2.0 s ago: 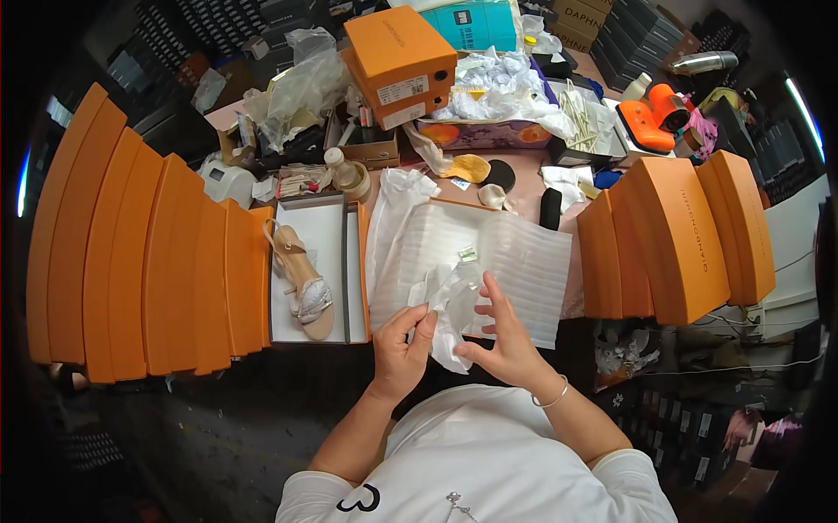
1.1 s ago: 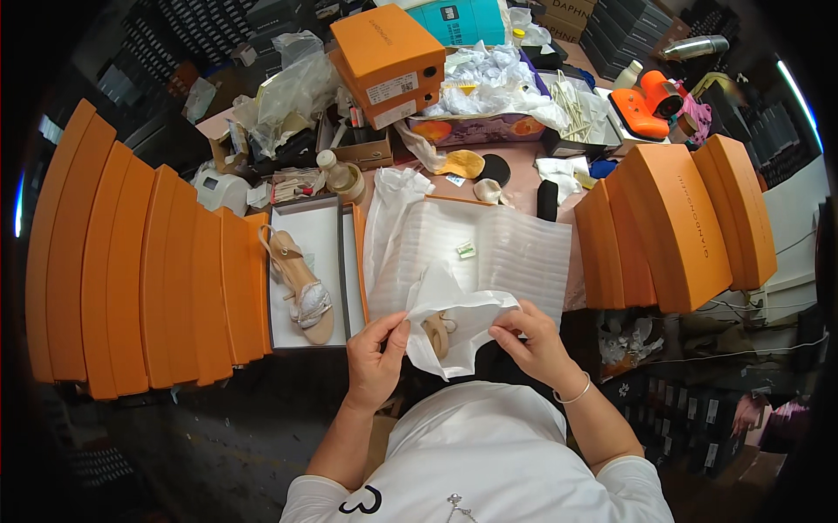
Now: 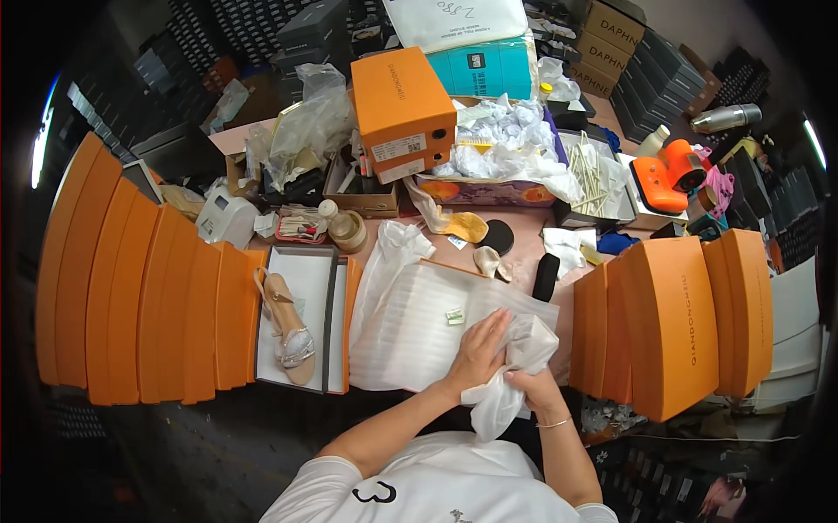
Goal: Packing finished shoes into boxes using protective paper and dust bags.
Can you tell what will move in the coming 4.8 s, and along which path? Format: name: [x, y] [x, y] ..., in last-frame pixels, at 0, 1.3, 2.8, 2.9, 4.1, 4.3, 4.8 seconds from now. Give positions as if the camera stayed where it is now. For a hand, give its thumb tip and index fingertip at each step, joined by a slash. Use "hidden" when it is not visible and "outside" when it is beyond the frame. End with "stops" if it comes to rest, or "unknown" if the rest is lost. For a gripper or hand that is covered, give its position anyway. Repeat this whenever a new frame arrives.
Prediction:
white dust bag: [516, 366] [519, 337] stops
beige high-heeled sandal: [288, 327] [288, 327] [471, 415] [466, 410] hidden hidden hidden
white dust bag: [386, 261] [331, 427] [413, 296] [410, 298] [504, 361] [486, 368] [474, 317]
left hand: [488, 341]/[492, 305] [318, 457]/[325, 450] [441, 307]/[448, 295] [441, 313]/[449, 300] [468, 460]/[473, 410] [427, 362]/[448, 338] [463, 356]/[462, 335]
right hand: [505, 373]/[505, 346] [328, 337]/[302, 323] [482, 448]/[463, 417] [467, 448]/[451, 424] [502, 346]/[479, 330] [492, 341]/[467, 323] [538, 435]/[488, 405]

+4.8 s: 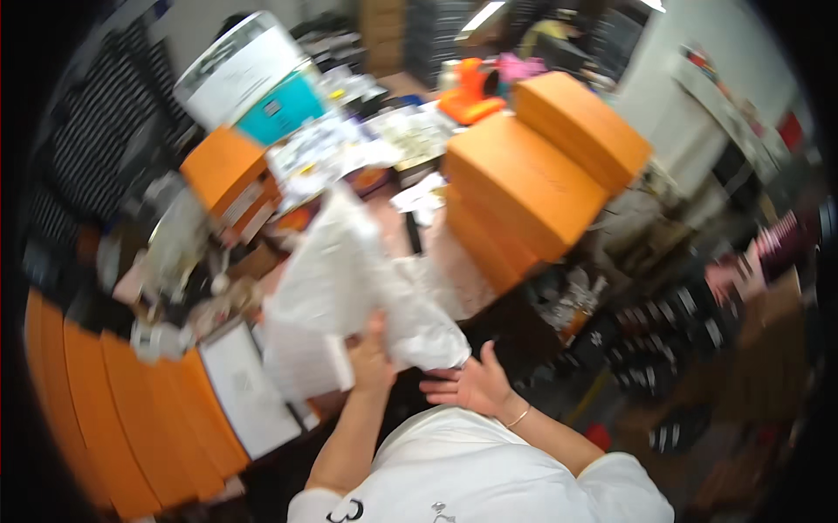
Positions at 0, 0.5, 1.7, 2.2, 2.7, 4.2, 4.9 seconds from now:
white dust bag: [426, 281] hidden [424, 282] [403, 245] [318, 363] [317, 370] [337, 398]
white dust bag: [360, 281] [418, 279] hidden hidden hidden hidden hidden
white foam sheet: [301, 356] [339, 339] [391, 318] [344, 321] stops
left hand: [375, 317]/[367, 306] [349, 384]/[337, 381] [406, 350]/[381, 328] [397, 324]/[385, 308] [346, 376]/[340, 359] unknown
right hand: [491, 339]/[436, 349] [417, 298]/[412, 287] [445, 308]/[439, 276] [411, 300]/[407, 280] [371, 352]/[363, 306] [375, 408]/[340, 370] [357, 432]/[343, 428]

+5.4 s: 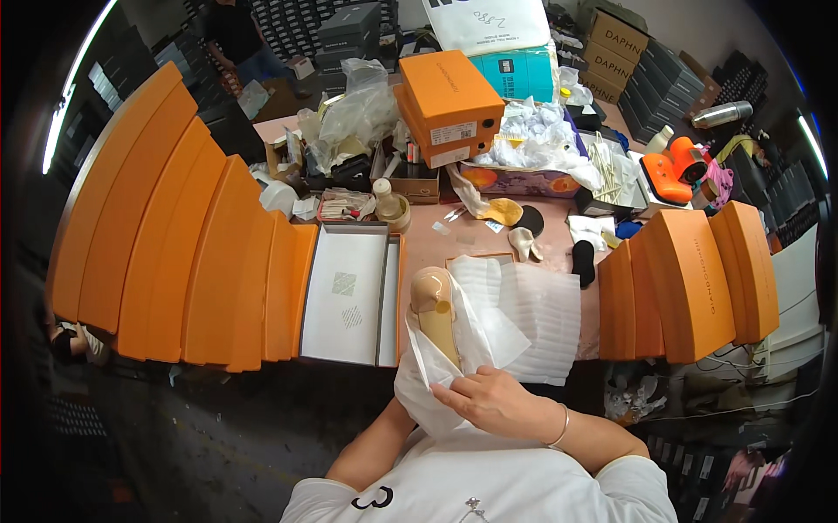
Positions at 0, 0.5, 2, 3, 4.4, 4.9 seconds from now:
white dust bag: [445, 366] [469, 349] [513, 287] [491, 296] hidden hidden
gray shoebox base: [344, 293] [344, 293] [344, 293] [344, 293] [491, 321] [483, 321]
gray DAPHNE shoebox lid: [390, 301] [390, 301] [390, 301] [390, 301] [492, 315] [483, 316]
right hand: [463, 405]/[437, 386] [532, 331]/[520, 322] [493, 327]/[491, 308] [508, 347]/[508, 326] [518, 312]/[522, 315] [504, 322]/[513, 312]

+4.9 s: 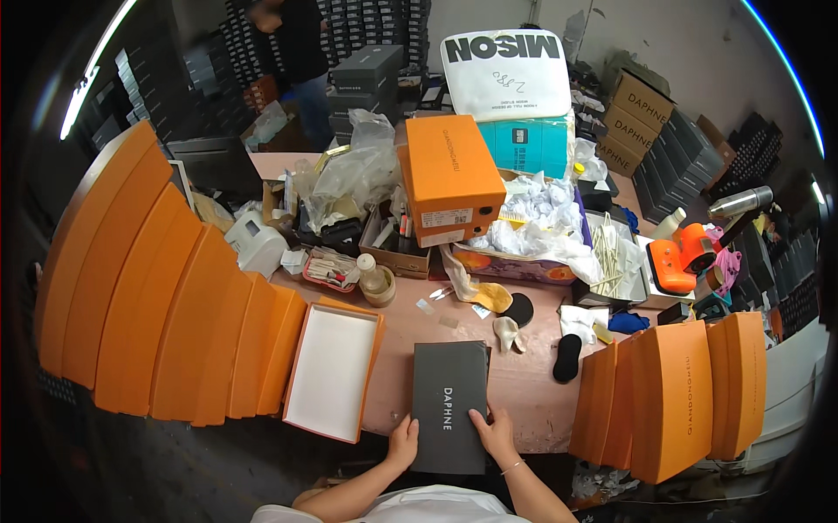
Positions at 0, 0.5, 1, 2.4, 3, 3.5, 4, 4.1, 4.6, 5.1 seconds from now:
white foam sheet: [508, 433] [508, 433] [508, 433] [508, 433] [451, 400] [442, 395] hidden hidden hidden hidden
orange shoebox base: [445, 402] [445, 402] [445, 402] [445, 402] [445, 402] [445, 402] [454, 407] [449, 411] [466, 204] [463, 195]
orange shoebox lid: [333, 370] [333, 370] [333, 370] [333, 370] [328, 367] [497, 417] [454, 401] [449, 403] [467, 132] [462, 142]
gray shoebox base: [450, 411] [443, 407] [491, 448] hidden hidden hidden hidden hidden hidden hidden
gray DAPHNE shoebox lid: [450, 405] [442, 400] [531, 428] hidden hidden hidden hidden hidden hidden hidden
left hand: [418, 419]/[416, 412] [402, 402]/[407, 399] [453, 434]/[462, 414] [475, 522]/[468, 512] [369, 408]/[356, 404] [470, 470]/[464, 448] [424, 415]/[427, 411] [421, 425]/[423, 409] [421, 145]/[431, 146] [334, 315]/[328, 301]
right hand: [473, 412]/[485, 401] [464, 420]/[479, 396] [503, 515]/[522, 491] [541, 504]/[542, 485] [430, 415]/[437, 388] [524, 419]/[540, 395] [474, 404]/[478, 396] [479, 416]/[487, 394] [490, 413]/[496, 382] [431, 421]/[432, 400]

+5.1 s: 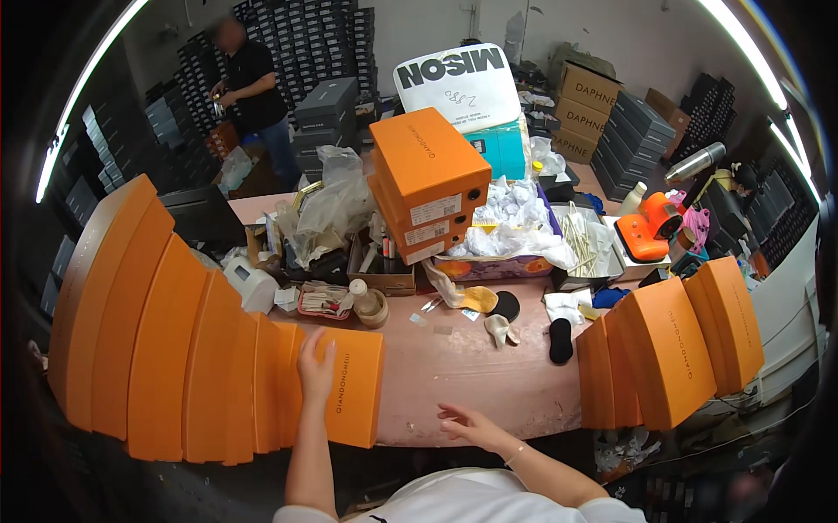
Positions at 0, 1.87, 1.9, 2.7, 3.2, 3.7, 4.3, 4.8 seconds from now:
white foam sheet: hidden [446, 404] [444, 402] [423, 391] [457, 381] [498, 355] [533, 342] [533, 333]
shoe in white dust bag: hidden [487, 380] [487, 380] [486, 379] [532, 341] [536, 363] stops
shoe in white dust bag: hidden hidden hidden hidden hidden [478, 405] [469, 387] [396, 377]
left hand: [335, 340]/[327, 328] [460, 413]/[455, 390] [451, 413]/[444, 389] [373, 380]/[370, 367] [354, 371]/[353, 361] [470, 320]/[472, 303] [462, 404]/[471, 399] [384, 400]/[397, 393]
right hand: [445, 423]/[441, 405] [454, 445]/[455, 431] [463, 438]/[466, 422] [470, 404]/[482, 385] [503, 376]/[519, 354] [494, 440]/[499, 417] [527, 381]/[549, 349] [532, 388]/[541, 369]

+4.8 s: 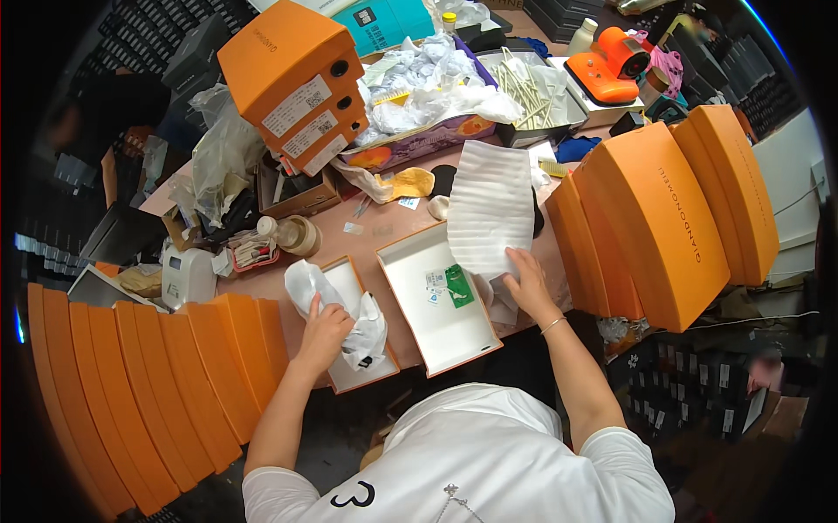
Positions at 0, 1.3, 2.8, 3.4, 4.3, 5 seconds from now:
white foam sheet: [491, 209] [394, 247] [450, 292] [440, 289] stops
shoe in white dust bag: [338, 311] [323, 340] stops
small green packet: [457, 285] [348, 384] [298, 294] [331, 285] [465, 293] [466, 291]
left hand: [342, 336]/[353, 323] [372, 381]/[377, 377] [302, 299]/[297, 293] [346, 294]/[339, 278] [409, 358]/[404, 354] [417, 379]/[421, 362]
right hand: [506, 275]/[512, 250] [409, 315]/[401, 304] [500, 331]/[485, 310] [453, 349]/[432, 316] [461, 339]/[441, 316] [449, 322]/[440, 299]

